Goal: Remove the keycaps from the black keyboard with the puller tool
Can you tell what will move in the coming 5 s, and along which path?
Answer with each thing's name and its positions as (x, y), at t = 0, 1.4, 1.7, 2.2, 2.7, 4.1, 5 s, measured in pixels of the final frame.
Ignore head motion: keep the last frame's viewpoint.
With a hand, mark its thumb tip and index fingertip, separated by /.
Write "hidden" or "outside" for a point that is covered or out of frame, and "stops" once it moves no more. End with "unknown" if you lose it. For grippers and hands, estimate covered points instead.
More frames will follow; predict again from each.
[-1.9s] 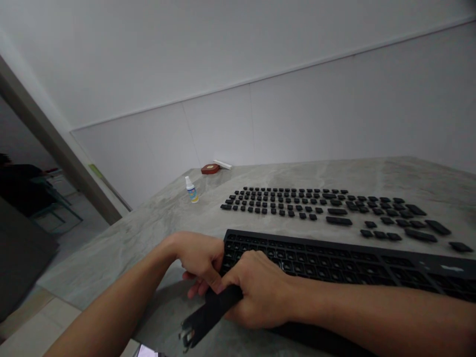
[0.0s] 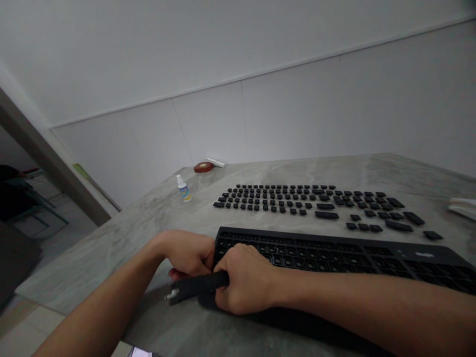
black keycap puller: (202, 285) (244, 224) (253, 220) (256, 220) (249, 256) (260, 217) (258, 220)
left hand: (205, 289)/(189, 284) (220, 278)/(222, 267) (218, 270)/(222, 267) (221, 243)/(222, 245) (229, 253)/(228, 254) (210, 219)/(212, 218) (212, 214)/(217, 209)
right hand: (219, 297)/(219, 298) (229, 252)/(244, 253) (233, 246)/(249, 250) (235, 243)/(252, 249) (238, 265)/(259, 271) (241, 234)/(256, 241) (241, 237)/(257, 243)

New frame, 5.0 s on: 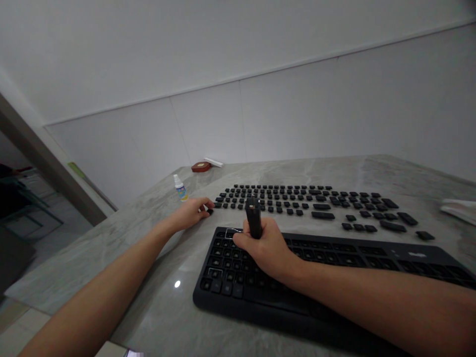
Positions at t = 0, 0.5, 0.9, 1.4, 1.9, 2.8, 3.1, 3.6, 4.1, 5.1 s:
black keycap puller: (254, 221) (253, 222) (245, 310) (237, 323) (238, 324) (225, 318) (221, 317) (229, 325) (219, 287) (232, 265)
left hand: (208, 214)/(214, 209) (208, 213)/(215, 210) (208, 214)/(214, 210) (210, 292)/(210, 287) (216, 297)/(208, 293) (215, 287)/(208, 286) (214, 283)/(211, 286) (213, 283)/(211, 288) (209, 279)/(209, 280) (221, 296)/(213, 298)
right hand: (237, 238)/(253, 244) (237, 239)/(251, 244) (240, 302)/(247, 297) (237, 313)/(237, 307) (239, 317)/(237, 309) (234, 309)/(235, 305) (232, 309)/(237, 306) (236, 316)/(237, 310) (230, 296)/(239, 294) (230, 280)/(243, 287)

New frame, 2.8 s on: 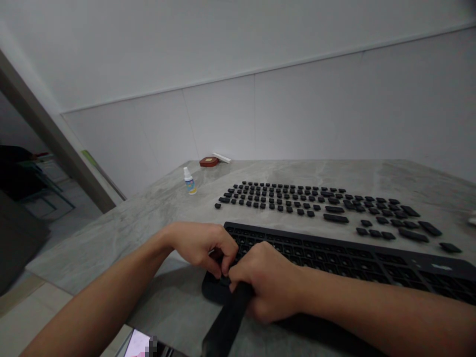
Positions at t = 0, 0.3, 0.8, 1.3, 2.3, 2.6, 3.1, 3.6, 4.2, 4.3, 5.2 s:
black keycap puller: (233, 311) (229, 310) (237, 319) (229, 281) (242, 260) (248, 252) (264, 239) (267, 331) (262, 321) stops
left hand: (224, 280)/(217, 279) (223, 276)/(221, 279) (223, 276)/(221, 281) (218, 272)/(218, 273) (232, 290)/(223, 291) (233, 275)/(234, 279) (228, 283)/(229, 264) (234, 227)/(239, 226) (228, 213)/(228, 217) (228, 211)/(226, 217) (234, 209)/(233, 212)
right hand: (242, 303)/(243, 300) (241, 303)/(246, 301) (244, 310)/(245, 305) (239, 290)/(248, 290) (240, 275)/(253, 283) (246, 264)/(258, 275) (254, 247)/(274, 259) (243, 339)/(260, 314) (251, 318)/(257, 305) (253, 317)/(256, 307) (256, 318)/(255, 306)

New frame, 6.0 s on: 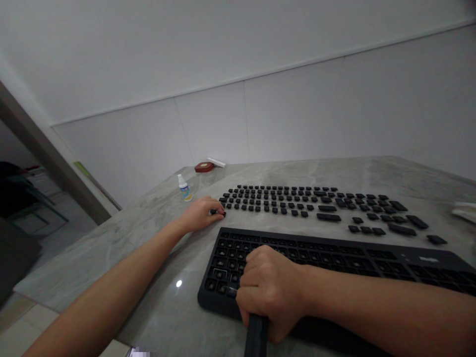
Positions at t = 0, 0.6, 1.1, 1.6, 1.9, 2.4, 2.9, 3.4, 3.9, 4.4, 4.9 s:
black keycap puller: (257, 325) (257, 326) (258, 326) (258, 328) (255, 332) (251, 322) (238, 306) (237, 305) (249, 308) (246, 259) (276, 211)
left hand: (222, 216)/(222, 216) (220, 214)/(224, 209) (219, 214)/(224, 210) (224, 216)/(229, 215) (227, 276)/(225, 277) (227, 289)/(225, 292) (225, 285)/(227, 282) (231, 296)/(229, 301) (234, 296)/(222, 296) (241, 277)/(236, 275) (239, 242)/(245, 242)
right hand: (254, 323)/(252, 312) (254, 326)/(250, 314) (253, 324)/(254, 311) (252, 326)/(255, 311) (255, 331)/(254, 316) (251, 320)/(250, 311) (243, 304)/(255, 300) (241, 304)/(255, 301) (243, 304)/(248, 303) (247, 266)/(255, 275) (256, 230)/(270, 240)

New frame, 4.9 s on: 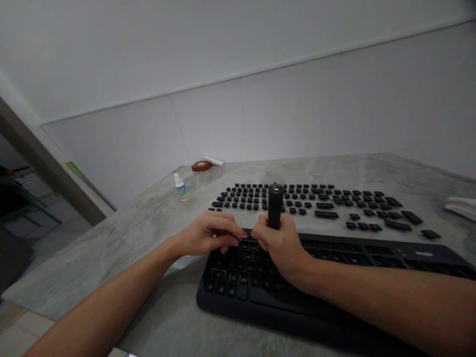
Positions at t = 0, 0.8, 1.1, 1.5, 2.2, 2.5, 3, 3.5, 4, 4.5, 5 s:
black keycap puller: (274, 209) (265, 322) (263, 321) (260, 321) (260, 321) (260, 321) (259, 321) (259, 321) (270, 350) (277, 343) (270, 336)
left hand: (238, 242)/(244, 241) (233, 229)/(232, 228) (230, 218)/(228, 218) (231, 216)/(231, 216) (225, 214)/(230, 204) (224, 214)/(230, 205) (215, 201)/(220, 202) (222, 208)/(222, 210) (239, 257)/(251, 235) (236, 313)/(265, 255) (239, 296)/(263, 263)
right hand: (255, 229)/(269, 239) (249, 323)/(260, 310) (250, 318)/(260, 309) (253, 318)/(256, 308) (256, 320)/(255, 310) (257, 319)/(254, 310) (255, 318)/(255, 309) (254, 319)/(254, 309) (248, 316)/(266, 319) (253, 355)/(265, 321) (268, 340)/(264, 318)

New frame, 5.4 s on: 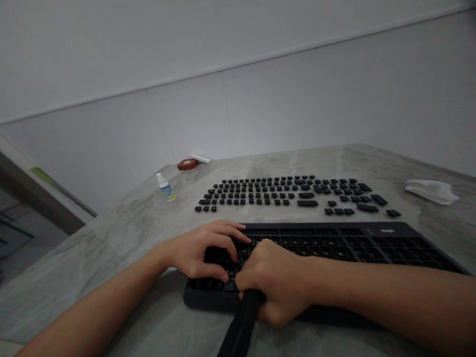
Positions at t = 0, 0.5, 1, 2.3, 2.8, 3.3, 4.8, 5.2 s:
black keycap puller: (246, 313) (238, 305) (245, 315) (246, 317) (262, 317) (245, 280) (260, 306) (260, 305)
black keycap: (230, 287) hidden hidden hidden hidden hidden (221, 209) (221, 210)
left hand: (229, 283)/(238, 269) (224, 296)/(231, 298) (227, 292)/(229, 301) (227, 286)/(229, 304) (234, 284)/(246, 298) (231, 240)/(240, 237) (221, 211)/(221, 204) (220, 213)/(222, 211)
right hand: (247, 310)/(249, 303) (242, 306)/(249, 301) (249, 319)/(250, 304) (246, 326)/(250, 305) (253, 319)/(259, 304) (256, 266)/(255, 269) (260, 311)/(254, 297) (260, 311)/(254, 297)

